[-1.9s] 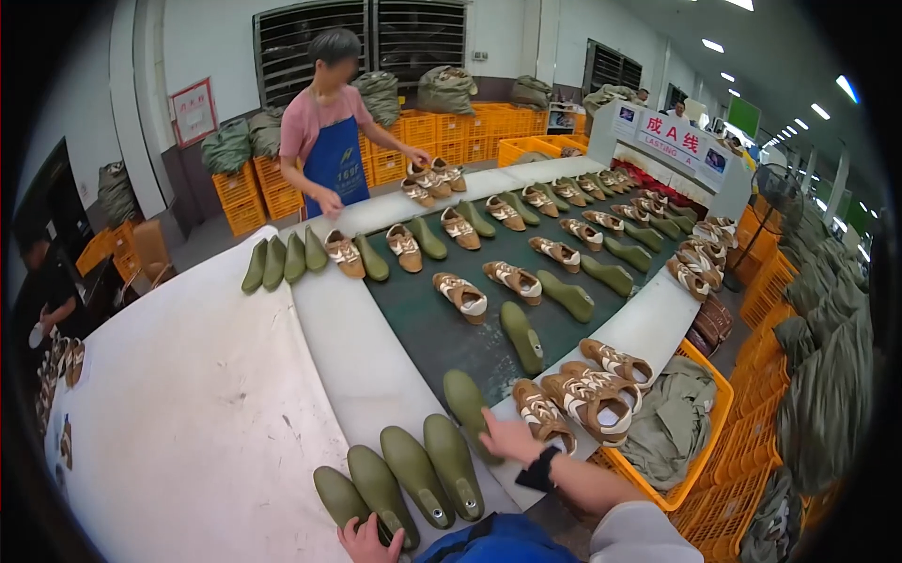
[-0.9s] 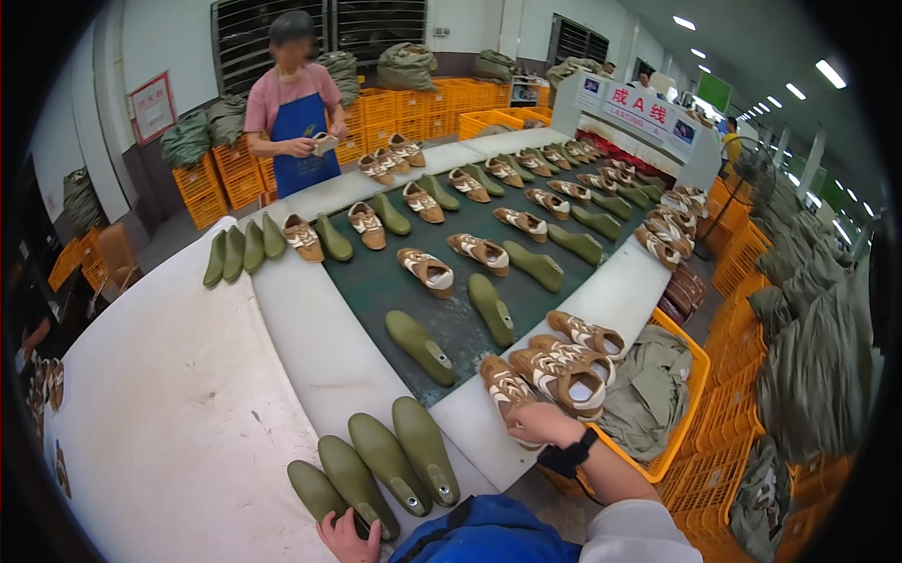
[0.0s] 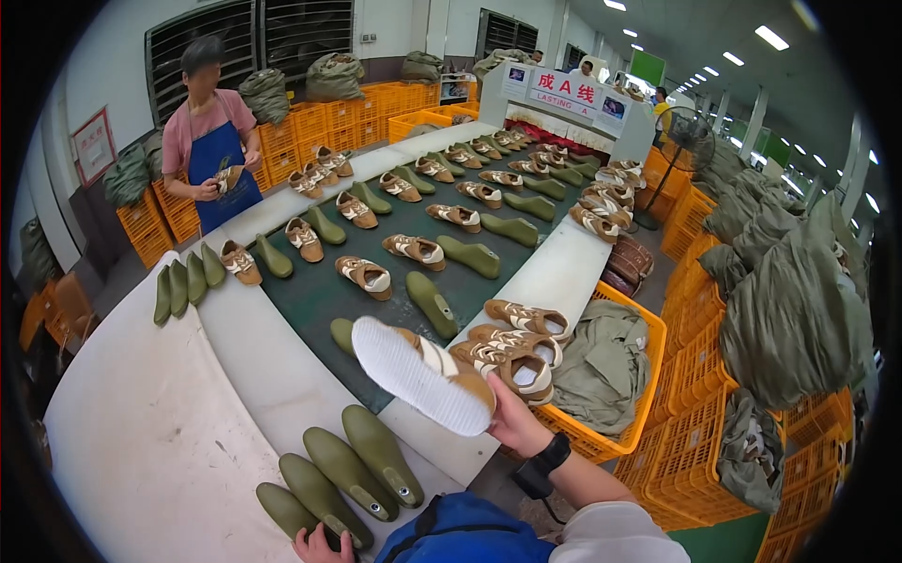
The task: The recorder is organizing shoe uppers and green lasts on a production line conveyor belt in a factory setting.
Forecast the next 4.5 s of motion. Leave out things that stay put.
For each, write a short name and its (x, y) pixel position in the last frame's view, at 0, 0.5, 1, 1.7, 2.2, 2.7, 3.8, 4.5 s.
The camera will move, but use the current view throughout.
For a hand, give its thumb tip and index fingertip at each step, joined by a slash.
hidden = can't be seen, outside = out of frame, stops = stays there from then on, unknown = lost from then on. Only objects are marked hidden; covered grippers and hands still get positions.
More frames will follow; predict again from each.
brown and white shoe upper: (426, 374) (422, 363) (351, 382) (332, 323) stops
left hand: (347, 533)/(322, 525) (349, 533)/(323, 525) (349, 534)/(324, 525) (352, 534)/(326, 526) (351, 534)/(326, 527) (323, 532)/(291, 523) (375, 480)/(344, 462) (372, 481)/(350, 469)
right hand: (485, 374)/(465, 383) (492, 359)/(462, 366) (378, 398)/(378, 385) (357, 368)/(347, 366) (346, 446)/(340, 437) (366, 506)/(342, 483) (391, 461)/(376, 443) (387, 459)/(375, 445)

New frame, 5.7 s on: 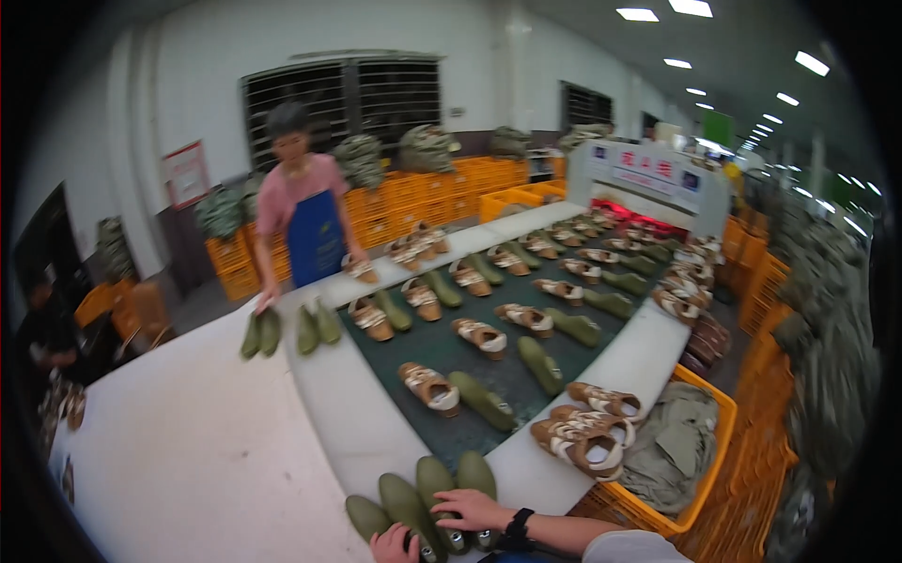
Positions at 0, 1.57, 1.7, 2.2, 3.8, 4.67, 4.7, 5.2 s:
left hand: (415, 538)/(406, 529) (413, 544)/(402, 531) (410, 545)/(398, 532) (412, 544)/(400, 533) (423, 533)/(410, 522) (425, 531)/(408, 519) (428, 531)/(409, 518) (440, 531)/(408, 522)

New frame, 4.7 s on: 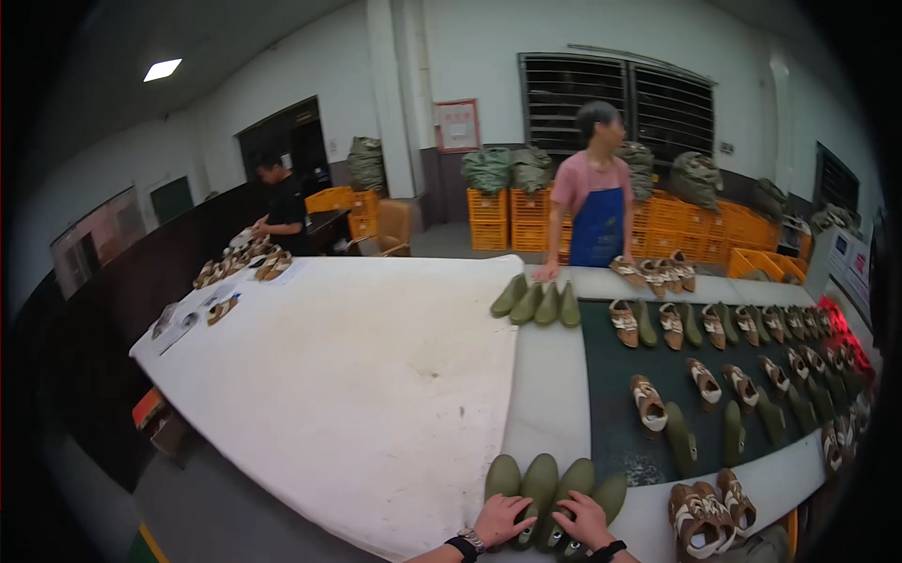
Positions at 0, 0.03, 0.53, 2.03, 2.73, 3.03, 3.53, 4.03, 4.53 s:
green shoe last: (607, 500) (607, 500) (607, 500) (607, 500) (633, 523) (630, 526) (617, 450) (620, 440) (627, 438)
green shoe last: (571, 495) (571, 495) (571, 495) (571, 495) (614, 517) stops
green shoe last: (537, 493) (537, 493) hidden hidden (588, 507) (588, 507) (580, 505) stops
green shoe last: (502, 487) (502, 487) hidden hidden (559, 498) (561, 496) (554, 494) stops
left hand: (534, 519)/(531, 500) (537, 519)/(533, 501) (545, 526)/(529, 503) (571, 531)/(571, 509) (578, 535)/(575, 512) (583, 536)/(578, 514) (584, 537)/(579, 513) (581, 537)/(575, 513) (572, 534)/(570, 511)
right hand: (557, 516)/(563, 504) (557, 517)/(564, 505) (556, 524)/(554, 519) (590, 540)/(594, 528) (612, 543)/(619, 521) (622, 553)/(629, 534) (629, 459)/(625, 452) (648, 464)/(641, 455) outside/(695, 560)

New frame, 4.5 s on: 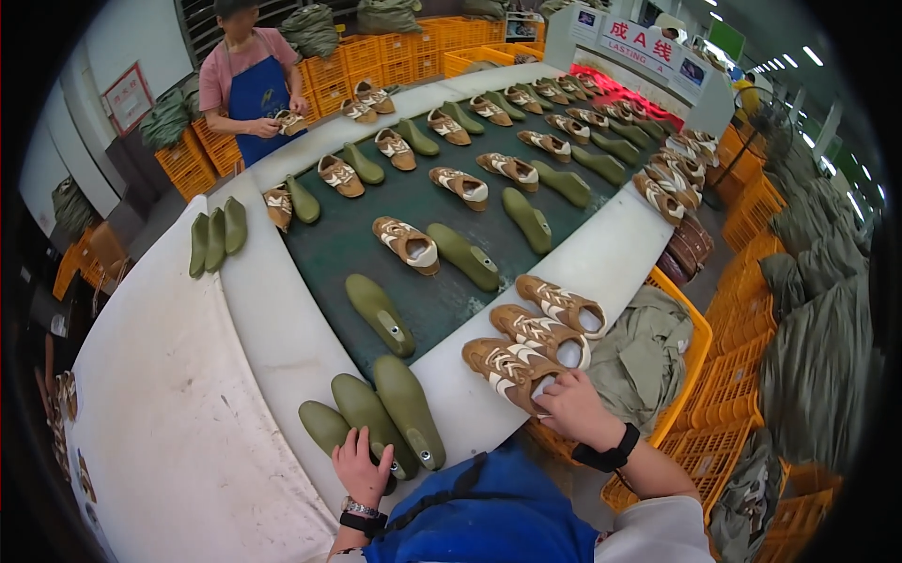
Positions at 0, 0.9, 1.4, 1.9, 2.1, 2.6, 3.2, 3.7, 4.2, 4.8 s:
brown and white shoe upper: (512, 373) (355, 259) (322, 279) (330, 276) stops
brown and white shoe upper: (540, 335) (540, 335) (540, 335) (540, 335) (540, 335) (540, 335) (516, 341) (480, 360) stops
brown and white shoe upper: (561, 305) (561, 305) (561, 305) (561, 305) (561, 305) (561, 305) (561, 305) (556, 302) (454, 406) (429, 451)
right hand: (548, 420)/(547, 407) (379, 307)/(382, 298) (347, 307)/(343, 299) (395, 421)/(381, 397) (396, 444)/(379, 411) (478, 396)/(471, 379) (526, 383)/(531, 367) (587, 331)/(588, 329) (532, 387)/(517, 391) (496, 412)/(475, 413)

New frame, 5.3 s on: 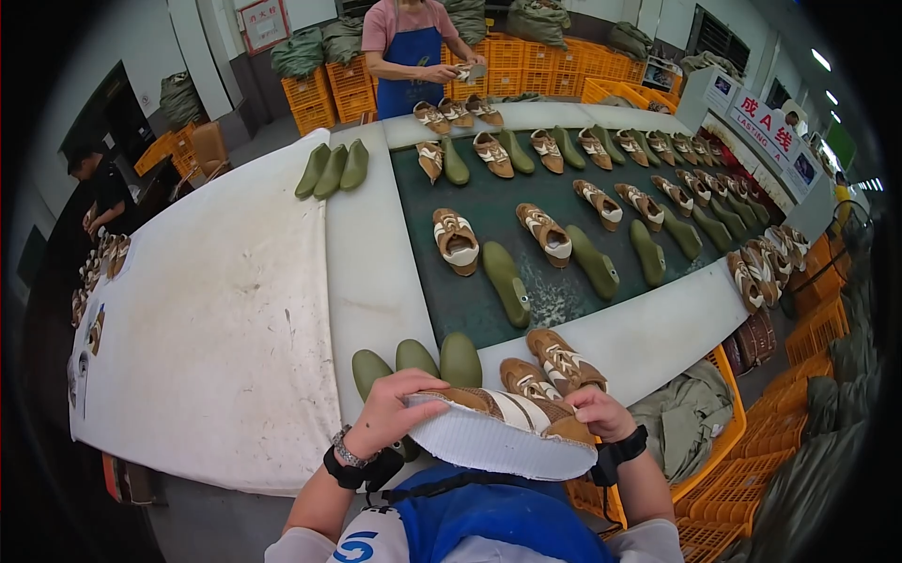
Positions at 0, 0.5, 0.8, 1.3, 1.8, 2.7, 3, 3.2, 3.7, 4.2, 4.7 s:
green shoe last: (459, 363) (459, 363) (459, 363) (459, 363) (459, 386) (445, 308) (442, 300) (440, 298) (438, 298) (459, 296) (464, 293)
brown and white shoe upper: (503, 431) (505, 432) (519, 414) (611, 349) stops
left hand: (445, 408)/(446, 387) (445, 407)/(444, 396) (434, 380)/(441, 372) (417, 415)/(407, 397) (434, 418)/(415, 396) (431, 420)/(413, 398) (431, 421)/(413, 399) (428, 421)/(410, 399) (427, 417)/(410, 396) (450, 417)/(432, 395) (449, 411)/(432, 391)
right hand: (580, 415)/(555, 412) (584, 408)/(557, 410) (594, 392)/(576, 395) (616, 391)/(620, 388) (451, 433)/(449, 407) (438, 324)/(439, 311) (439, 329)/(436, 307) (439, 326)/(434, 306) (445, 324)/(436, 304) (472, 334)/(462, 302) (482, 333)/(472, 297)

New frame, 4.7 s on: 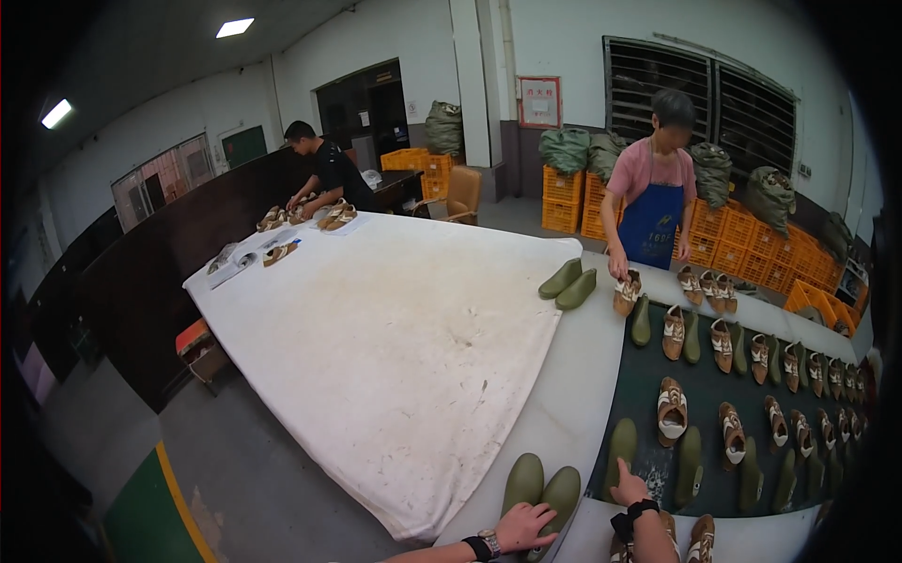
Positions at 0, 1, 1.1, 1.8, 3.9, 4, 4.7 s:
brown and white shoe upper: (665, 535) (688, 549) (688, 548) (648, 398) (680, 448) stops
left hand: (555, 534)/(555, 513) (542, 538)/(548, 516) (542, 539)/(547, 517) (545, 541)/(549, 518) (512, 512)/(516, 495) (512, 511)/(515, 495) (522, 507)/(526, 494)
right hand: (614, 491)/(626, 460) outside outside (621, 429)/(629, 424) (510, 529)/(534, 505) (509, 527)/(529, 506) (520, 529)/(543, 504)

